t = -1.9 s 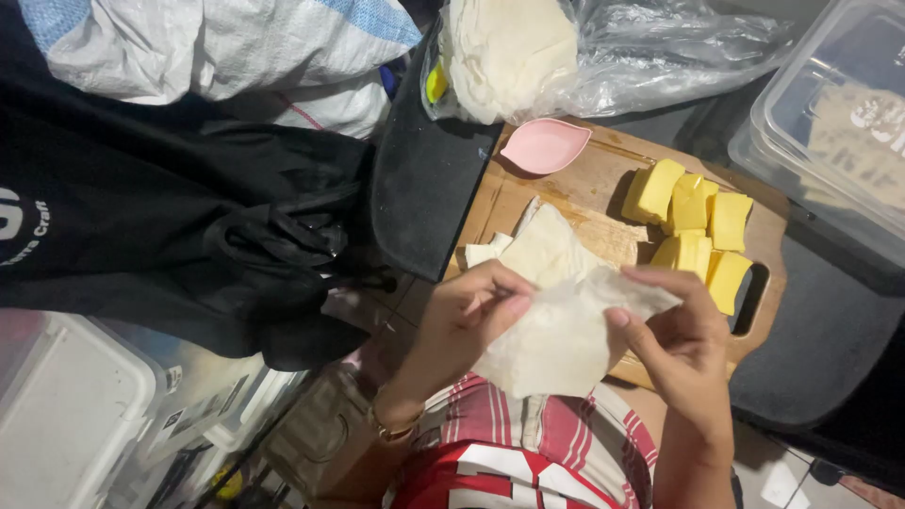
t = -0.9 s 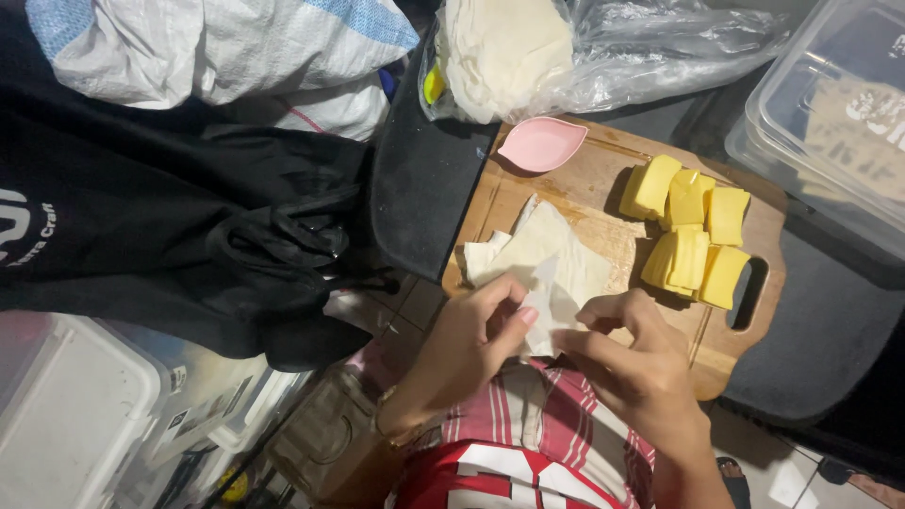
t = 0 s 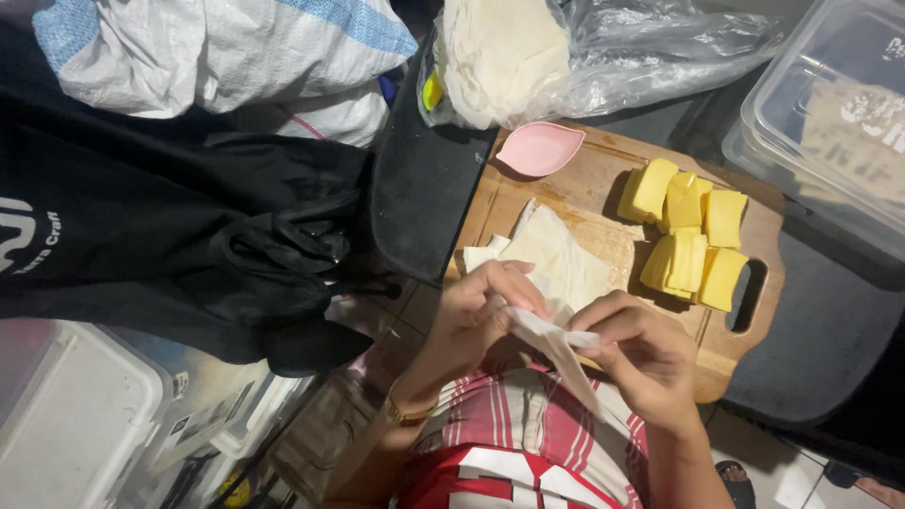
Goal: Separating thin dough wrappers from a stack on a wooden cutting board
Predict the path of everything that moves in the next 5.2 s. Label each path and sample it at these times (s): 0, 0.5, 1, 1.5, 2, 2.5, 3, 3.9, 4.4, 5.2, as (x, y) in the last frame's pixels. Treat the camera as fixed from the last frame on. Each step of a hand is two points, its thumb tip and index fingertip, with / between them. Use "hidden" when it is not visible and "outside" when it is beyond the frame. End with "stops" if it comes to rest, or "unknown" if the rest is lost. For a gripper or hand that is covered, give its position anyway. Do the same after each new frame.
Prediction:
thin white dough wrapper: (552, 342) (545, 322) (537, 345) (558, 320) (554, 362) (561, 345) (539, 319) (513, 274) (494, 265) (407, 281)
thin white dough wrapper: hidden hidden hidden hidden hidden hidden (609, 336) (613, 277) (621, 258) (503, 29)
left hand: (503, 305)/(528, 317) (539, 339)/(538, 327) (562, 354)/(562, 324) (527, 302)/(533, 308) (558, 341)/(570, 328) (539, 321)/(545, 330) (510, 333)/(494, 323) (497, 271)/(474, 271) (469, 249)/(456, 261) (409, 262)/(409, 243)
right hand: (589, 345)/(588, 348) (590, 341)/(595, 339) (560, 346)/(568, 335) (588, 343)/(591, 330) (558, 352)/(575, 342) (565, 357)/(567, 343) (610, 352)/(617, 349) (629, 287)/(639, 287) (652, 250)/(679, 281) (536, 0)/outside

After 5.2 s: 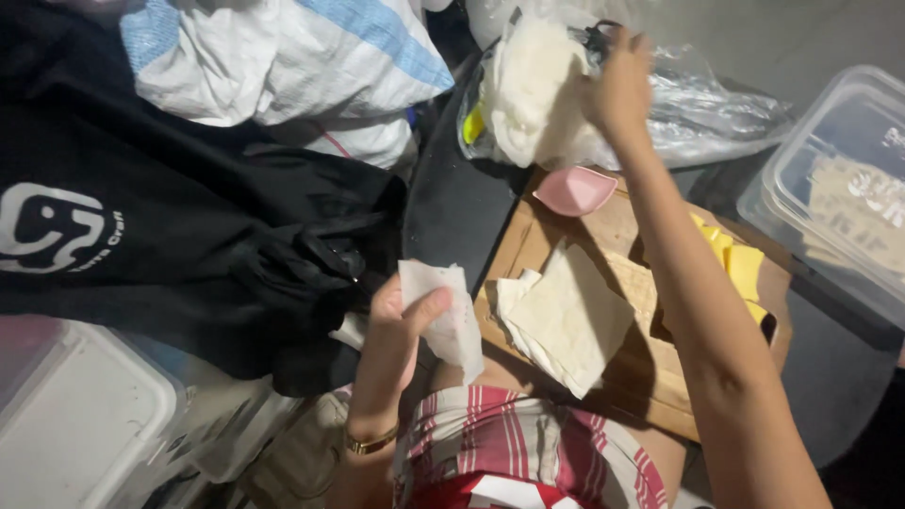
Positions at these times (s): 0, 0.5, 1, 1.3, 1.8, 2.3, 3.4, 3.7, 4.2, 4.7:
thin white dough wrapper: (444, 311) (478, 215) hidden hidden hidden hidden hidden hidden hidden hidden
thin white dough wrapper: hidden hidden hidden (569, 315) (575, 304) (586, 346) (603, 352) (598, 351) (590, 338) (593, 332)
left hand: (449, 293)/(448, 274) (459, 262)/(438, 237) (499, 302)/(495, 278) (535, 306)/(535, 287) (572, 328)/(565, 301) (572, 340)/(590, 327) (601, 360)/(607, 335) (591, 353)/(600, 341) (600, 345)/(589, 358) (593, 342)/(583, 356)
right hand: (576, 60)/(613, 37) (556, 222)/(526, 201) (572, 119)/(602, 102) (590, 280)/(589, 245) (577, 332)/(585, 293) (589, 344)/(601, 305) (622, 341)/(619, 335) (622, 355)/(608, 335) (599, 360)/(600, 343) (606, 370)/(605, 346)

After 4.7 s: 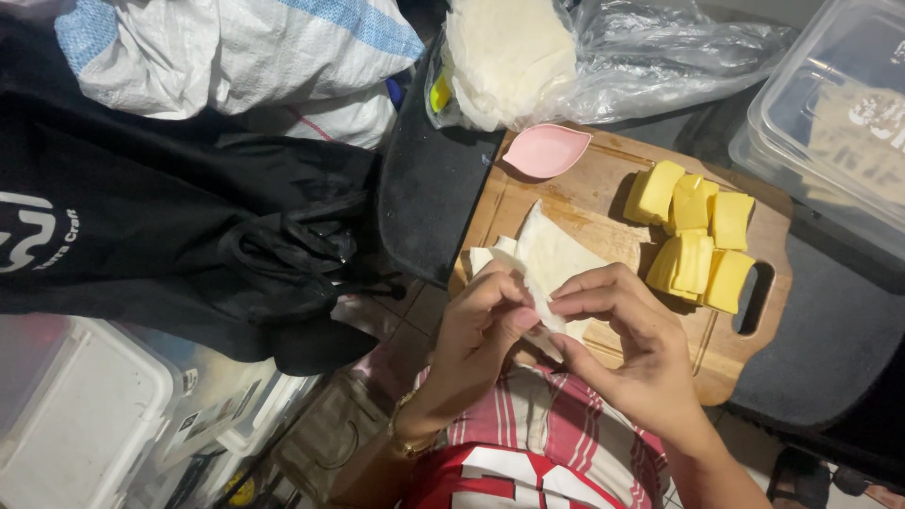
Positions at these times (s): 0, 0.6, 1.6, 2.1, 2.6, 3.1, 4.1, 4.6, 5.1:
thin white dough wrapper: (537, 297) (540, 293) (560, 299) (565, 349) (568, 350) (564, 333) (557, 283) (550, 327) (550, 282)
left hand: (534, 307)/(527, 322) (528, 301)/(522, 321) (570, 344)/(569, 319) (564, 335)/(554, 344) (557, 334)/(544, 346) (549, 316)/(545, 333) (538, 324)/(534, 330) (567, 321)/(541, 319) (552, 306)/(537, 325)
right hand: (554, 335)/(551, 311) (573, 329)/(560, 301) (584, 334)/(583, 331) (563, 352)/(570, 356) (561, 362)/(554, 359) (581, 318)/(580, 341) (594, 296)/(598, 314) (561, 318)/(582, 313) (559, 306)/(579, 282)

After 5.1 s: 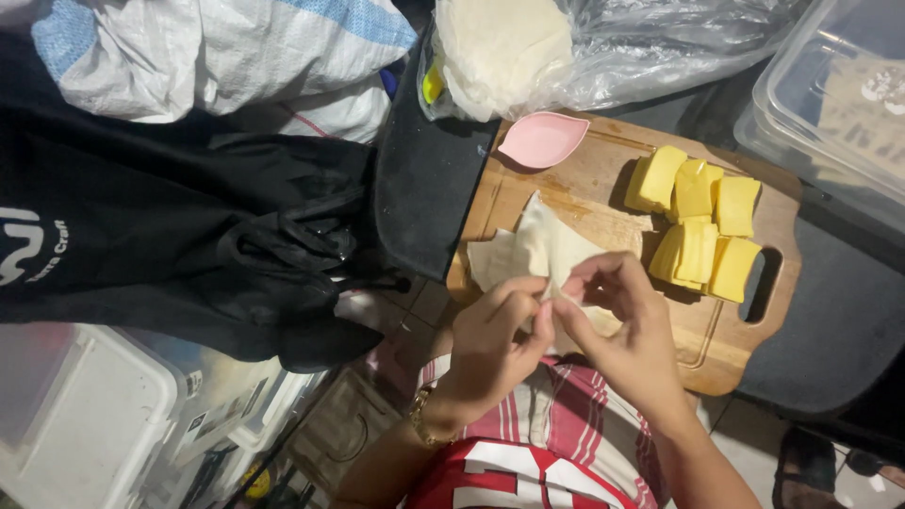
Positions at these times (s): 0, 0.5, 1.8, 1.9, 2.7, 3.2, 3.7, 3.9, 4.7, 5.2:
thin white dough wrapper: (546, 276) (548, 332) (535, 289) (531, 289) (537, 286) (538, 294) (536, 271) (531, 258) (537, 268) (508, 263)
thin white dough wrapper: hidden hidden (579, 276) (581, 262) (611, 272) (594, 276) (615, 261) (609, 241) (637, 227) (562, 265)
left hand: (548, 300)/(533, 320) (559, 300)/(522, 315) (530, 282)/(528, 273) (531, 274)/(535, 263) (542, 267)/(543, 256) (560, 288)/(536, 284) (527, 269)/(518, 273) (535, 260)/(526, 246) (544, 277)/(551, 258) (515, 279)/(513, 252)
right hand: (556, 300)/(576, 274) (552, 316)/(560, 317) (575, 295)/(562, 286) (587, 272)/(571, 268) (616, 268)/(622, 257) (563, 291)/(565, 275) (607, 268)/(642, 234) (599, 273)/(644, 230) (642, 251)/(684, 214) (594, 264)/(614, 217)

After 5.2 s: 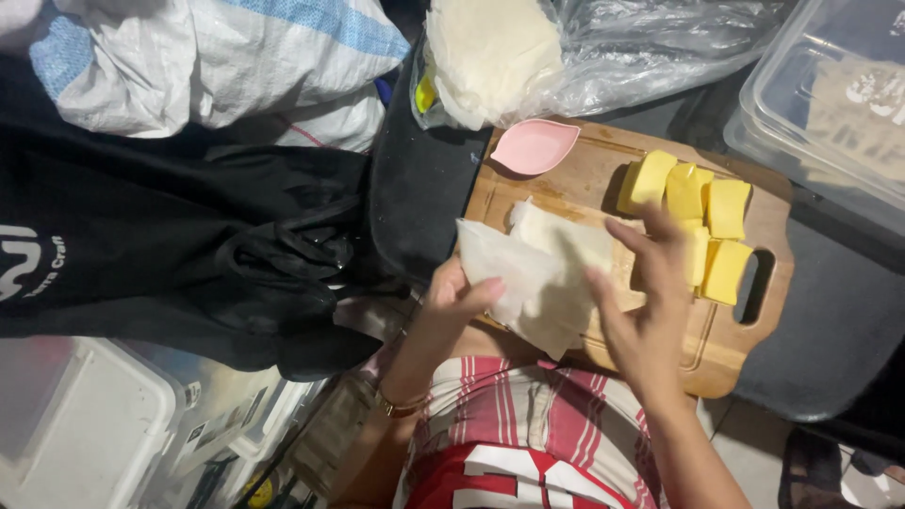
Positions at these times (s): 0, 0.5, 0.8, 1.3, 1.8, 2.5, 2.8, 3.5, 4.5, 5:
thin white dough wrapper: (503, 266) (597, 0) (493, 20) (494, 55) stops
thin white dough wrapper: (566, 269) (566, 269) (566, 269) (566, 269) (554, 265) (543, 286) (544, 285) (538, 291) (541, 303) (536, 315)
left hand: (511, 281)/(509, 255) (452, 246)/(446, 234) (445, 252)/(444, 242) (517, 257)/(516, 249) (520, 247)/(511, 225) (506, 272)/(503, 235) (500, 284)/(512, 246) (516, 283)/(510, 261) (522, 291)/(536, 266) (491, 293)/(498, 283)
right hand: (589, 266)/(608, 219) outside (464, 27)/(479, 15) (584, 246)/(576, 219) (567, 251)/(572, 217) (579, 271)/(583, 237) (560, 310)/(579, 258) (572, 296)/(578, 267) (563, 307)/(569, 285) (581, 326)/(579, 274)

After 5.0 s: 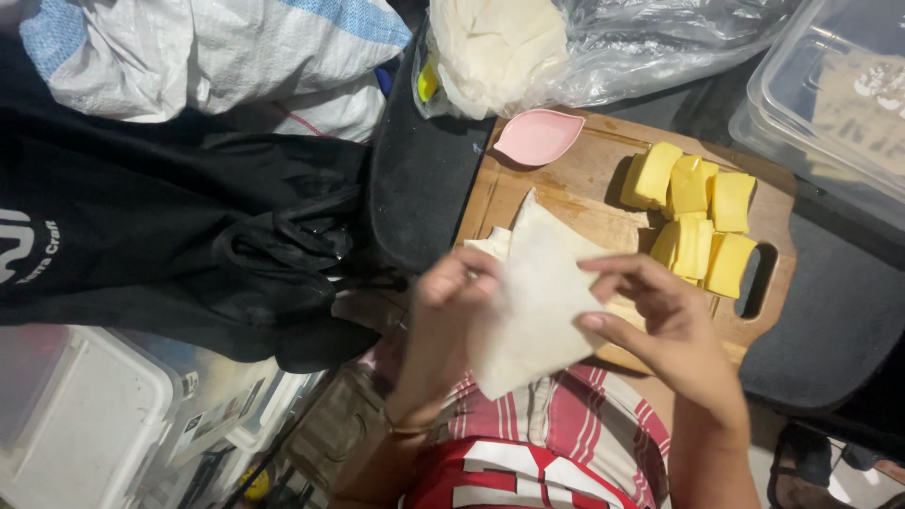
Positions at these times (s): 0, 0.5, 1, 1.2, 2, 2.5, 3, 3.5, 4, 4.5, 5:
thin white dough wrapper: (537, 311) (551, 282) (543, 273) (561, 317) (584, 298) (569, 314) stops
left hand: (494, 289)/(501, 278) (523, 307)/(539, 272) (519, 298)/(521, 318) (524, 326)/(510, 313) (556, 327)/(569, 311) (554, 329)/(564, 326) (556, 321)/(560, 318) stops
right hand: (584, 322)/(582, 270) (624, 269)/(632, 246) (576, 324)/(583, 319) (583, 315)/(584, 312) (580, 324)/(595, 303) (571, 337)/(586, 305) (564, 335)/(583, 302) (564, 338)/(582, 305) (575, 334)/(584, 305) (578, 334)/(588, 304) (581, 326)/(591, 303)

